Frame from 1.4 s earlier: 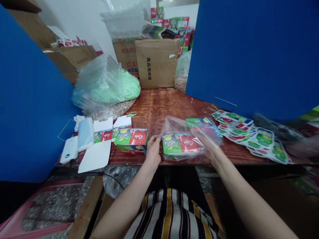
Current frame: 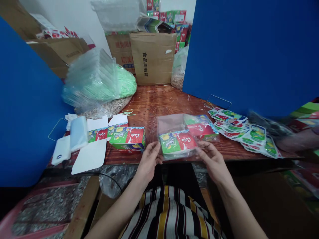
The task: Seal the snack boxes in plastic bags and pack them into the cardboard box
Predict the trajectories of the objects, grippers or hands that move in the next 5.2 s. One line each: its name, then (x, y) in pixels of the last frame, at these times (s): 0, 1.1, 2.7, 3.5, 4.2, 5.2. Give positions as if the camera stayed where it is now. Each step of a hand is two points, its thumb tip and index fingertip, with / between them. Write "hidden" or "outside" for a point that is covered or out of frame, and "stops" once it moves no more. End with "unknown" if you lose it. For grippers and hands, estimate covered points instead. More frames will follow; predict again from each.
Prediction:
red and green Cola Sprite snack box: (178, 143) (179, 145) hidden (173, 154) (176, 152) (175, 147)
clear plastic bag: (178, 135) (180, 145) hidden (173, 157) (177, 158) (176, 155)
left hand: (161, 145)/(158, 145) (164, 163)/(159, 163) unknown
right hand: (199, 148)/(199, 143) (190, 160)/(195, 158) unknown

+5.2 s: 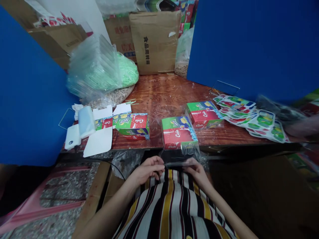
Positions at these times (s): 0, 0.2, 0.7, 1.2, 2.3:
red and green Cola Sprite snack box: (179, 132) (179, 132) (179, 132) (179, 132) (184, 142)
clear plastic bag: (179, 140) (179, 140) (179, 140) (179, 136) (186, 145)
left hand: (164, 164)/(162, 163) (164, 158)/(164, 159) (167, 163)/(165, 164) (168, 161)/(162, 164) (165, 156)/(165, 161)
right hand: (185, 166)/(187, 165) (172, 167)/(173, 160) (164, 168)/(168, 172) (213, 171)/(218, 177) (209, 155)/(208, 156)

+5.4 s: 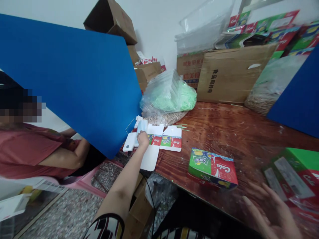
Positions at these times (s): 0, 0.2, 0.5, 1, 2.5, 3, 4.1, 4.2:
clear plastic bag: hidden (141, 127) (158, 124) (251, 215) (221, 212) (245, 222) (237, 193) (244, 200)
left hand: (146, 136)/(146, 135) (143, 130)/(144, 131) (149, 128)/(150, 131) (203, 183)/(191, 159) (230, 164)/(246, 171) (229, 178)/(222, 181) (132, 120)/(135, 121) unknown
right hand: (246, 203)/(261, 184) (243, 207)/(251, 187) (234, 200)/(230, 188) (277, 234)/(266, 231) (258, 190)/(253, 190) (296, 194)/(291, 201) outside/(310, 197) (316, 204)/(301, 195)

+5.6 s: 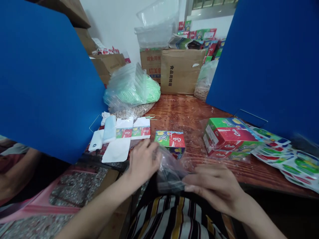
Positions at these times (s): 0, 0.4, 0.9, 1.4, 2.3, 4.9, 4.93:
clear plastic bag: (170, 171) (175, 113) (169, 125) (173, 134) (174, 129) (171, 135) (171, 135)
left hand: (157, 151)/(160, 149) (156, 103)/(154, 96) (161, 119)/(156, 118) (165, 124)/(163, 124) (154, 137)/(155, 136) (163, 149)/(161, 133) (164, 149)/(161, 133)
right hand: (191, 186)/(183, 184) (198, 116)/(194, 111) (181, 136)/(178, 135) (189, 135)/(185, 133) (165, 160)/(160, 156) unknown

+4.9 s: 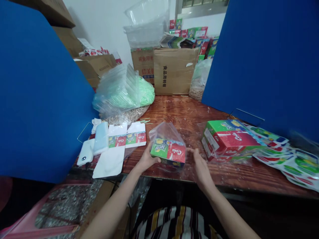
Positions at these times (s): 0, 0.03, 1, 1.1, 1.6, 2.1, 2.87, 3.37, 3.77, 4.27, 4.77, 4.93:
red and green Cola Sprite snack box: (168, 152) (169, 152) (170, 151) (170, 150) (174, 155) (173, 163) (169, 164) (171, 166) (171, 166) (173, 168) (178, 161) (177, 150)
clear plastic bag: (168, 143) (168, 143) (170, 144) (170, 144) (173, 144) (171, 158) (167, 161) (171, 167) (173, 171) (174, 173) (179, 153) (177, 141)
left hand: (160, 160)/(157, 140) (161, 160)/(158, 141) (168, 165)/(163, 153) (169, 166)/(164, 155) (169, 158)/(164, 151) (159, 182)/(156, 171) (153, 185)/(155, 188) (153, 185)/(156, 189) (156, 183)/(152, 180) (155, 186)/(157, 193) (158, 153)/(158, 163) (157, 136)/(156, 148)

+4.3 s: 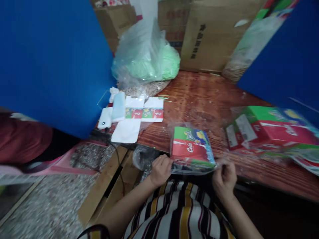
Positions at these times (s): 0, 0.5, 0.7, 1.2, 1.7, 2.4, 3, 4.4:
red and green Cola Sprite snack box: (192, 147) (207, 141) (207, 130) (207, 121) (201, 118) (201, 118) (201, 118) (198, 116)
clear plastic bag: (193, 153) (212, 133) (212, 120) (215, 116) (209, 113) (207, 113) (204, 115) (201, 115)
left hand: (171, 160)/(172, 165) (188, 128)/(184, 139) (189, 109)/(184, 123) (188, 106)/(178, 109) (191, 96)/(191, 98) (181, 97)/(180, 100) (181, 107)/(184, 109) (190, 123)/(182, 124)
right hand: (218, 162)/(216, 162) (251, 130)/(249, 136) (252, 115)/(251, 121) (238, 122)/(246, 119) (193, 103)/(187, 97) outside (229, 112)/(231, 103) (220, 124)/(215, 120)

